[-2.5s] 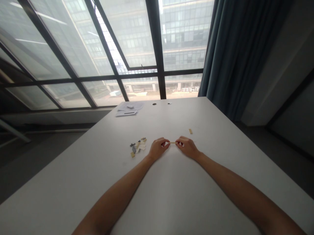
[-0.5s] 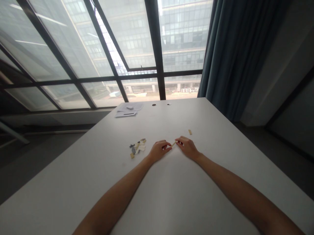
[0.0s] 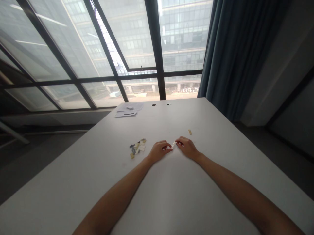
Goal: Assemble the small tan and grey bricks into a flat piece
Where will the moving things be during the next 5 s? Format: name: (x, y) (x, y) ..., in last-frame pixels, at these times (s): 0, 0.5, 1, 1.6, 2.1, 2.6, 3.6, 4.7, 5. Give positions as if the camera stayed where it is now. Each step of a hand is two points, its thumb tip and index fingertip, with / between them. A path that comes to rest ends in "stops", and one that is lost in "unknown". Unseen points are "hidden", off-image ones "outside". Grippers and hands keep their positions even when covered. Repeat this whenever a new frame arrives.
left hand: (173, 149)/(171, 148) (174, 153)/(174, 143) (173, 153)/(174, 143) (174, 150)/(172, 143) (174, 150)/(172, 142) (171, 146)/(170, 141) (169, 143)/(168, 142) stops
right hand: (177, 143)/(175, 144) (176, 145)/(173, 145) (175, 146)/(173, 145) (175, 149)/(172, 144) (175, 149)/(171, 143) (175, 147)/(171, 144) (175, 146)/(173, 146) stops

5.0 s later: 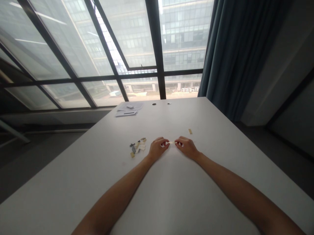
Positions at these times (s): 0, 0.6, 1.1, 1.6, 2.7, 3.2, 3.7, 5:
thin tan brick plate: (172, 142) (172, 142) (172, 142) (172, 141) (193, 131) stops
left hand: (168, 144)/(169, 143) (169, 144)/(169, 143) (169, 144)/(169, 143) (169, 143)/(169, 143) (172, 146)/(172, 147) (185, 133)/(185, 132) (189, 132)/(188, 131) (189, 132)/(188, 131)
right hand: (177, 143)/(175, 144) (177, 142)/(175, 143) (177, 142)/(175, 143) (177, 141)/(175, 142) (194, 133)/(194, 133) (195, 131)/(194, 131) stops

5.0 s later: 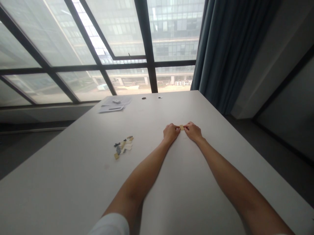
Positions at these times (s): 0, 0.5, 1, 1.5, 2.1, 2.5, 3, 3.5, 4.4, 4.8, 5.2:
left hand: (180, 128)/(180, 127) (180, 128)/(179, 127) (180, 128)/(179, 127) (179, 128)/(179, 127) (179, 128)/(178, 127) (171, 119)/(172, 117) (160, 140)/(162, 140) (161, 144)/(160, 145) (160, 144)/(161, 144) stops
right hand: (185, 128)/(183, 127) (185, 127)/(183, 127) (185, 127)/(183, 127) (184, 127)/(183, 127) (186, 126)/(184, 126) (190, 118)/(186, 116) (168, 138)/(165, 139) (167, 143)/(165, 145) stops

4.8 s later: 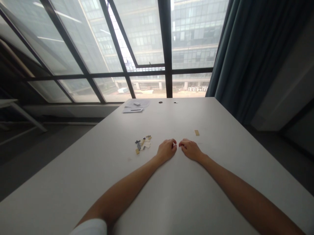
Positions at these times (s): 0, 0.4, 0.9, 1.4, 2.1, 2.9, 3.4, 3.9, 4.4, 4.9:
thin tan brick plate: hidden hidden hidden hidden hidden (166, 139) (177, 147) (177, 144) (178, 142) (178, 142)
left hand: (175, 145)/(176, 144) (175, 146)/(178, 145) (150, 130)/(150, 130) (141, 144)/(142, 142) (142, 146)/(141, 142) (163, 141)/(163, 140) (174, 148)/(175, 148) (176, 145)/(175, 144) (174, 143)/(175, 143) (174, 143)/(175, 143)

